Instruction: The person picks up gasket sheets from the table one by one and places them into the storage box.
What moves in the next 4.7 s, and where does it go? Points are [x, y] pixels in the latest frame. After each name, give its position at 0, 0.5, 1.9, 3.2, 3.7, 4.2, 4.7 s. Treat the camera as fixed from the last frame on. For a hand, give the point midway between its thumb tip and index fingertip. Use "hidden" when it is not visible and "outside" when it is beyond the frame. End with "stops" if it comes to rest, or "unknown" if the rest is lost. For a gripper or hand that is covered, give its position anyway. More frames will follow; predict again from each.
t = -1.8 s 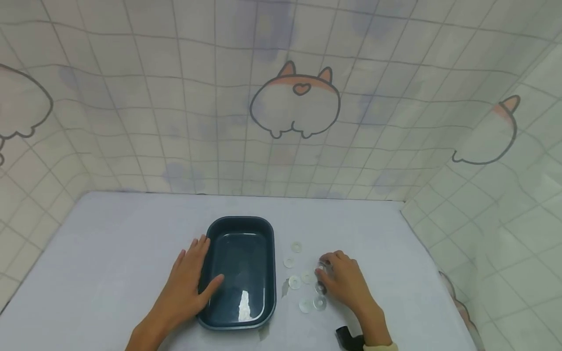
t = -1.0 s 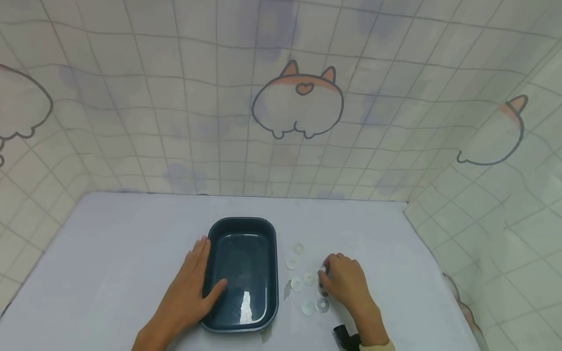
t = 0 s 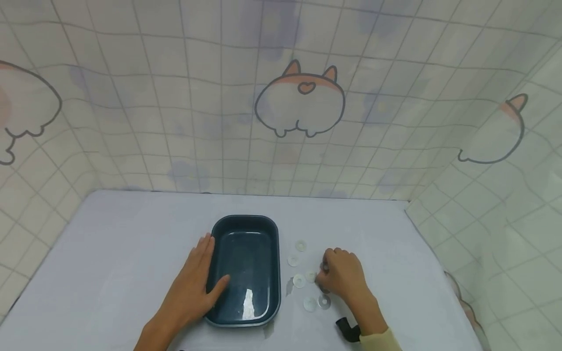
silver metal washer: [325, 267] [326, 266] [286, 254] [256, 262] stops
right hand: [321, 266] [321, 265] [283, 252] [257, 249] [271, 248] [296, 255] [313, 270]

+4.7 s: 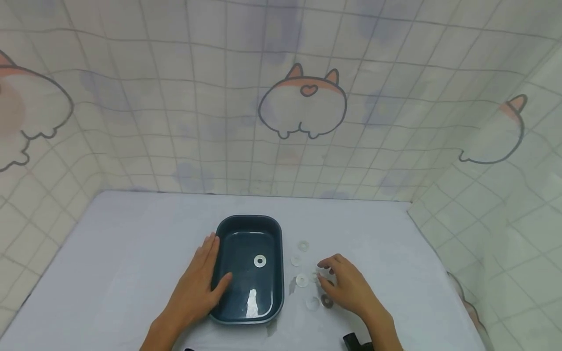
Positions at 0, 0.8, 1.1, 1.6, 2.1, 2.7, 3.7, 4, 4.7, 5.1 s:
silver metal washer: hidden [329, 287] [329, 287] [327, 285] [328, 285] [326, 286] [325, 280] [322, 276] [311, 263] [298, 255]
right hand: [316, 269] [328, 283] [326, 283] [325, 284] [324, 284] [324, 284] [322, 281] [320, 273] [306, 260] [295, 253]

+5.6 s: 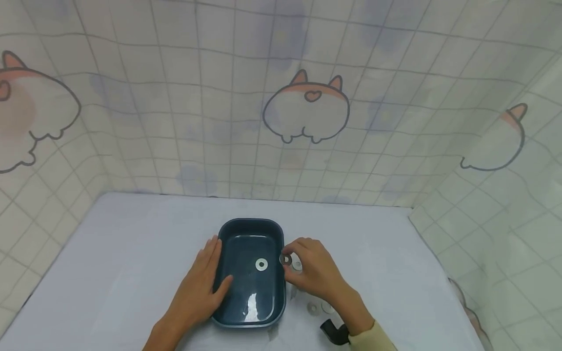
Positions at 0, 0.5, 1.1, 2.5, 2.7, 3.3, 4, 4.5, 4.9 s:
silver metal washer: [285, 259] [273, 258] [258, 262] [256, 268] stops
right hand: [282, 257] [272, 257] [259, 258] [302, 266] [306, 271] [316, 288] [319, 301] [322, 303] [325, 305]

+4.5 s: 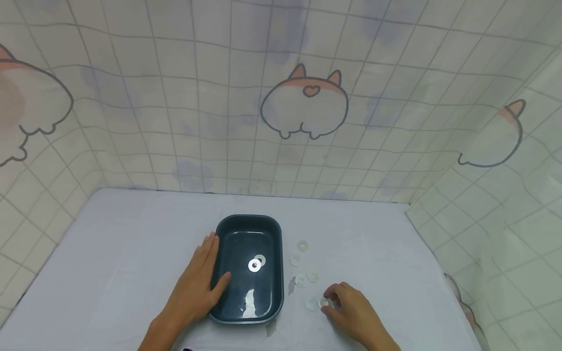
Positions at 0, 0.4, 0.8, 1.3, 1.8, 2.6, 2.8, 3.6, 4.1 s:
silver metal washer: [325, 302] [325, 303] [325, 303] [326, 304] [320, 299] [307, 275] [302, 270] [278, 261] [268, 252]
right hand: [320, 300] [323, 301] [324, 305] [325, 303] [318, 293] [303, 271] [298, 267] [276, 258] [268, 251]

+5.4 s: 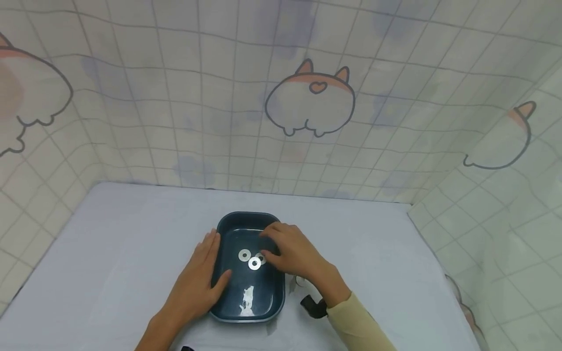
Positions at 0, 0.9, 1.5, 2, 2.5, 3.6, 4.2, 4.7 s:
right hand: [261, 243] [290, 252] [299, 269] [305, 286] [305, 298] [311, 302] stops

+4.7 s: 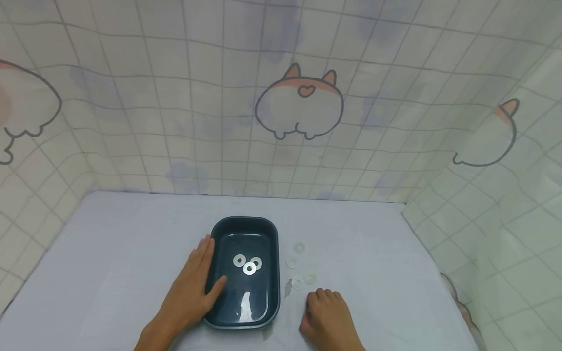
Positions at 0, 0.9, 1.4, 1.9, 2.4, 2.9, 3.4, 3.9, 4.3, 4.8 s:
silver metal washer: [305, 307] [305, 303] [304, 296] [301, 284] [295, 269] [278, 259] [267, 256] [256, 254] [256, 281] [256, 281]
right hand: [308, 308] [305, 299] [304, 291] [301, 280] [292, 266] [276, 257] [266, 253] [256, 251] [257, 249] [274, 249]

